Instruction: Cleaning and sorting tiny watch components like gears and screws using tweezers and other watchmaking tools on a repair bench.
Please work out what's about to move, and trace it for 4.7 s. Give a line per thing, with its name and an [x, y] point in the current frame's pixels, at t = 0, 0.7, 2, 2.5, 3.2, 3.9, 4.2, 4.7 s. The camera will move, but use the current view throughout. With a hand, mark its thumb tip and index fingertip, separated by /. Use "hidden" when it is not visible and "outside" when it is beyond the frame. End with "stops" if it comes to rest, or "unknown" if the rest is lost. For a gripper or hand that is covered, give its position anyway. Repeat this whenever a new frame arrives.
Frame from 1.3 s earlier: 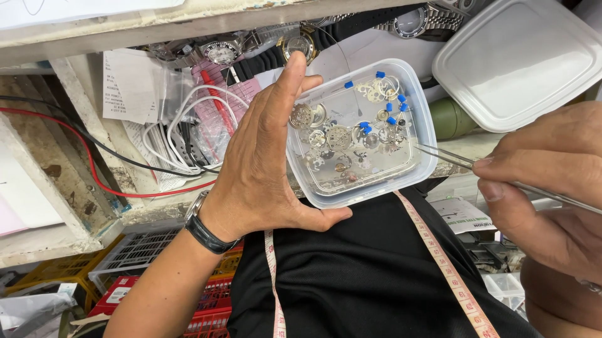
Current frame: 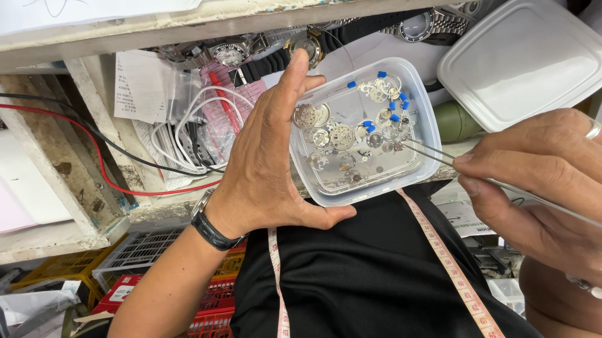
metal tweezers: [499, 182] [490, 192] [511, 180] [510, 177] [506, 176] [502, 185] [502, 189] [507, 178]
right hand: [466, 176]/[462, 159] [460, 189]/[456, 172] [485, 179]/[480, 165] [479, 176]/[479, 157] [473, 168]/[472, 152] [470, 175]/[466, 162] [469, 179]/[463, 167] [473, 167]/[471, 154]

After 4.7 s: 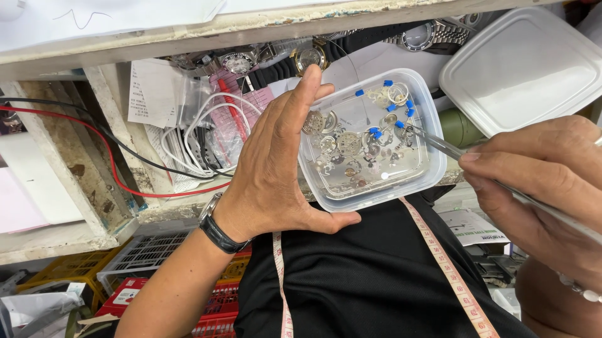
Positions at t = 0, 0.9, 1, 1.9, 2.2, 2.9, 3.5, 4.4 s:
clear plastic container of watch parts: [371, 141] [372, 142] [372, 142] [367, 145] [366, 145] [371, 144] [373, 143] [349, 97]
metal tweezers: [503, 180] [495, 184] [493, 177] [447, 205] [456, 174] [418, 195] [412, 175] [495, 141]
left hand: [367, 215]/[308, 79] [365, 216]/[311, 79] [364, 216]/[312, 79] [366, 220]/[310, 85] [366, 223]/[311, 83] [368, 222]/[317, 84] [371, 223]/[323, 85] [327, 161]/[335, 44]
right hand: [470, 170]/[468, 157] [455, 171]/[450, 155] [455, 165]/[453, 152] [422, 203]/[407, 178] [433, 173]/[425, 152] [394, 186]/[387, 172] [386, 161]/[380, 152] [449, 139]/[461, 125]

